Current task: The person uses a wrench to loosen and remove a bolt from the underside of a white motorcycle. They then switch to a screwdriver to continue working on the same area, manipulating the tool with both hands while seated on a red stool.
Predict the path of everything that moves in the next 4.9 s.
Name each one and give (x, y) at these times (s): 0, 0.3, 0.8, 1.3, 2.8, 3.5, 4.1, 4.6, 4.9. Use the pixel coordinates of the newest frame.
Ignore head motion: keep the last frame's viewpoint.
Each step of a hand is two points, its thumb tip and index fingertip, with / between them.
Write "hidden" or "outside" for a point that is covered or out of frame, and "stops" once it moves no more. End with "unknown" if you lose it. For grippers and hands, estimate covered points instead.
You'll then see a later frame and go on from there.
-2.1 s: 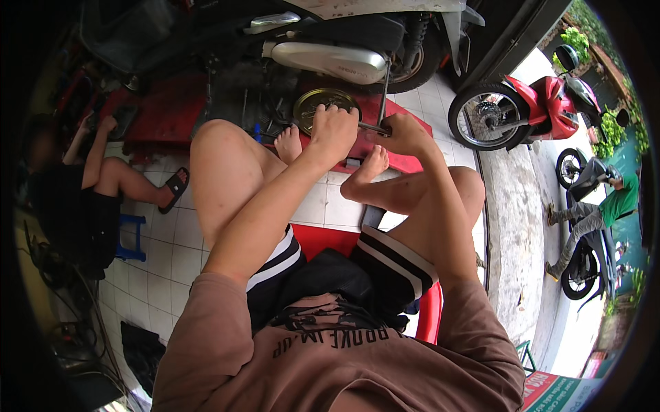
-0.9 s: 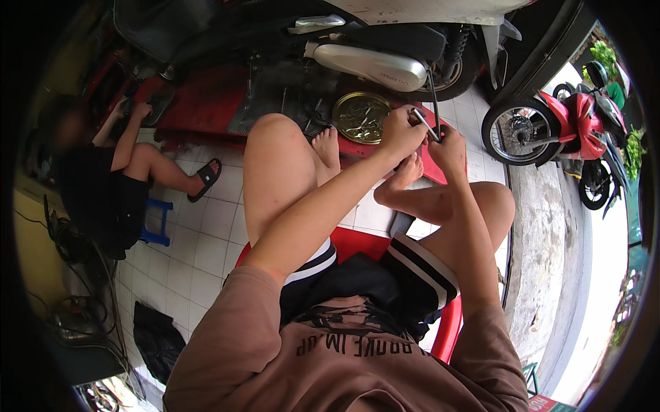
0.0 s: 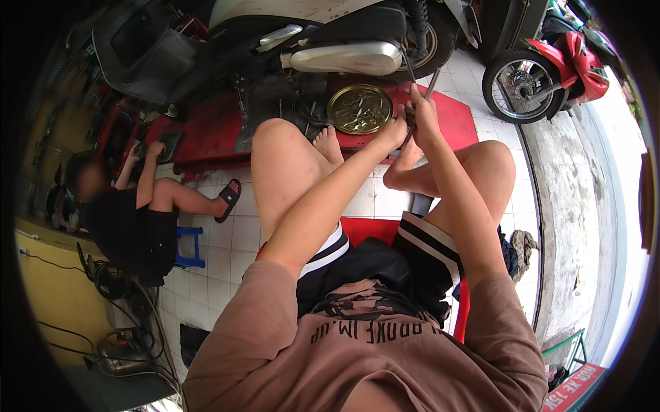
metal T-handle socket wrench: (416, 91) (427, 99) (464, 122) (470, 137) (380, 79) (388, 71) (391, 73) (393, 76) (388, 82)
left hand: (402, 106)/(405, 126) (409, 105)/(420, 138) (384, 148)/(382, 147) (368, 111)/(364, 109) (338, 34)/(344, 35) (353, 16)/(356, 17) (352, 16)/(355, 17) (358, 21)/(359, 21) (368, 36)/(365, 39)
right hand: (414, 83)/(406, 94) (464, 78)/(418, 83) (471, 89)/(466, 101) (502, 95)/(492, 106) (395, 99)/(399, 122) (406, 96)/(408, 121) (406, 95)/(409, 121) (407, 96)/(410, 121) (398, 102)/(403, 121)

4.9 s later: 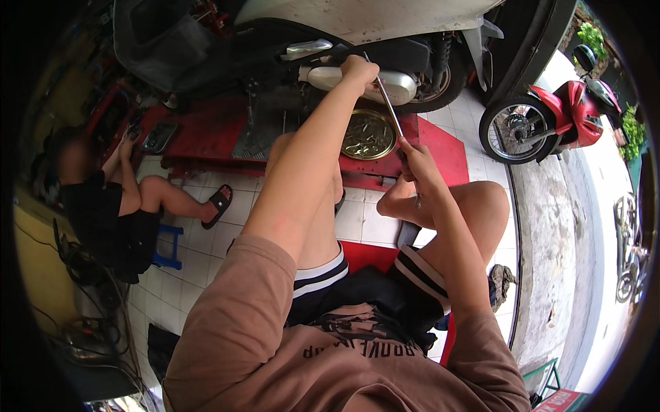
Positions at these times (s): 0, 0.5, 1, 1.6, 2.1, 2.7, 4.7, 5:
metal T-handle socket wrench: (394, 116) (388, 138) (375, 136) (366, 129) (368, 128) (366, 117) (355, 115) (356, 114)
left hand: (377, 66)/(373, 69) (382, 98)/(373, 98) (372, 85)/(367, 78) (368, 78)/(361, 72) (371, 79)/(368, 72) (370, 77)/(369, 78) (373, 152)/(354, 136) (373, 152)/(352, 132)
right hand: (401, 137)/(404, 156) (382, 148)/(389, 166) (373, 146)/(372, 157) (366, 150)/(365, 150) (367, 146)/(365, 145) (363, 129)/(359, 131) (358, 103)/(358, 107) (359, 98)/(358, 103)

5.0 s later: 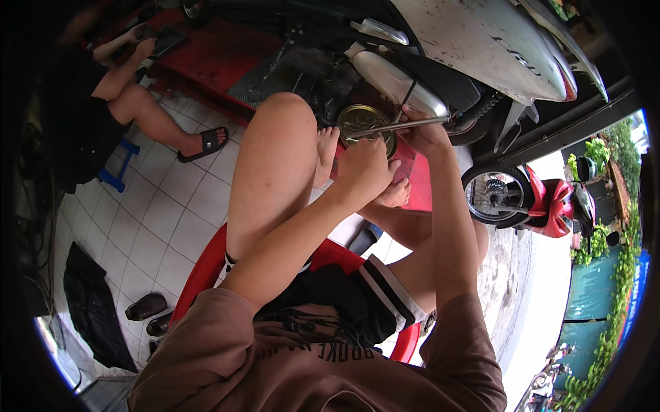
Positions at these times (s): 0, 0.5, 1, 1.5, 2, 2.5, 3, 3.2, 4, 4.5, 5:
left hand: (401, 163)/(387, 133) (404, 167)/(394, 132) (408, 169)/(403, 137) (398, 161)/(388, 124) (402, 156)/(392, 117) (400, 165)/(392, 128) (400, 154)/(378, 117) (406, 159)/(390, 122) (394, 143)/(392, 130) (396, 146)/(393, 133) (396, 149)/(389, 135)

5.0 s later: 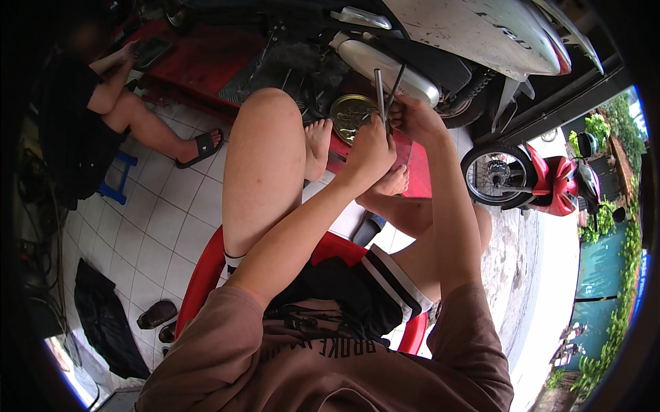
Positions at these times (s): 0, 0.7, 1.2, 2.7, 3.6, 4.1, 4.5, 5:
metal T-handle socket wrench: (388, 105) (383, 108) (377, 108) (364, 132) (402, 126) (462, 170) (451, 184) (448, 174)
left hand: (388, 135)/(381, 122) (391, 133)/(384, 124) (386, 125)/(387, 129) (379, 196)/(378, 186) (371, 207)/(369, 190) (351, 143)/(348, 142) (358, 117)/(355, 115) (348, 112)/(346, 112)
right hand: (396, 93)/(389, 99) (395, 93)/(386, 100) (397, 96)/(391, 102) (366, 154)/(376, 167) (401, 143)/(404, 157) (484, 193)/(489, 184) (466, 196)/(468, 199) (459, 185)/(463, 190)

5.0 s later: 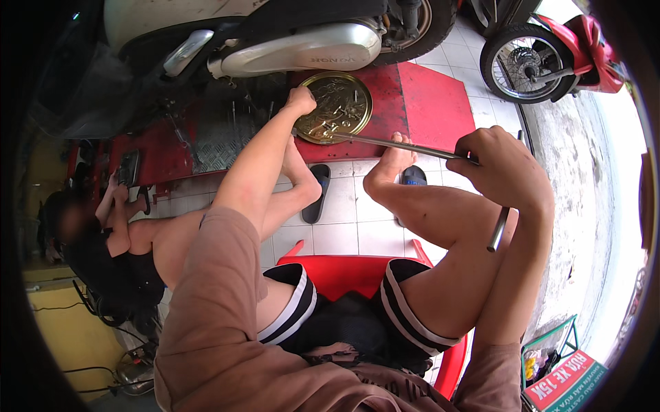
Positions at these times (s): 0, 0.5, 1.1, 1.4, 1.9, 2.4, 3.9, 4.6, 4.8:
metal T-handle socket wrench: (433, 152) (338, 106) (303, 119) (301, 120) (300, 124) (310, 119) (317, 93) (316, 93) (307, 95)
left hand: (312, 103)/(310, 104) (237, 92)/(238, 95) (211, 72)/(216, 73) (216, 65)/(221, 69) (220, 65)/(225, 66) (227, 67)/(226, 65) (279, 36)/(272, 35) (285, 38)/(272, 28) (277, 41)/(267, 33)
right hand: (457, 164)/(469, 166) (387, 130)/(398, 117) (336, 148)/(351, 140) (337, 149)/(350, 141) (333, 152)/(347, 147) (332, 155)/(342, 150) (328, 137)/(328, 126) (312, 129)/(317, 121) (300, 131)/(304, 121)

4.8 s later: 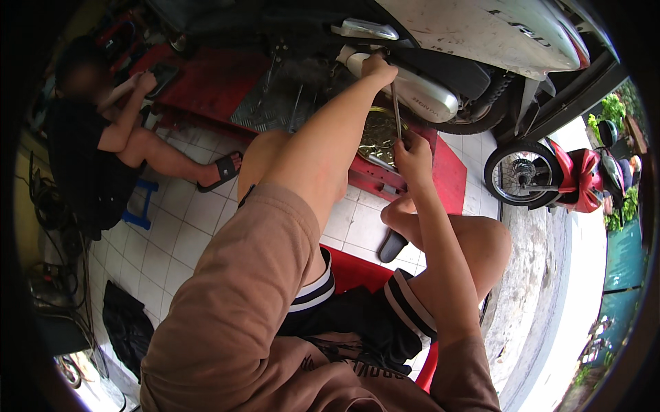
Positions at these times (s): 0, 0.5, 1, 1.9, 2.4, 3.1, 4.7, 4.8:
metal T-handle socket wrench: (398, 119) (396, 118) (373, 109) (365, 108) (364, 84) (358, 85) (367, 85) (372, 84)
left hand: (392, 69)/(384, 57) (399, 71)/(392, 62) (378, 83)/(367, 103) (348, 147)/(339, 152) (370, 101)/(371, 84) (368, 108)/(354, 93) (376, 125)/(360, 94) (383, 121)/(367, 87)
right hand: (398, 140)/(398, 136) (392, 137)/(392, 134) (372, 101)/(363, 101) (360, 97)/(357, 100) (349, 93)/(347, 103) (353, 92)/(353, 99) (376, 77)/(376, 83) (375, 78)/(374, 85)

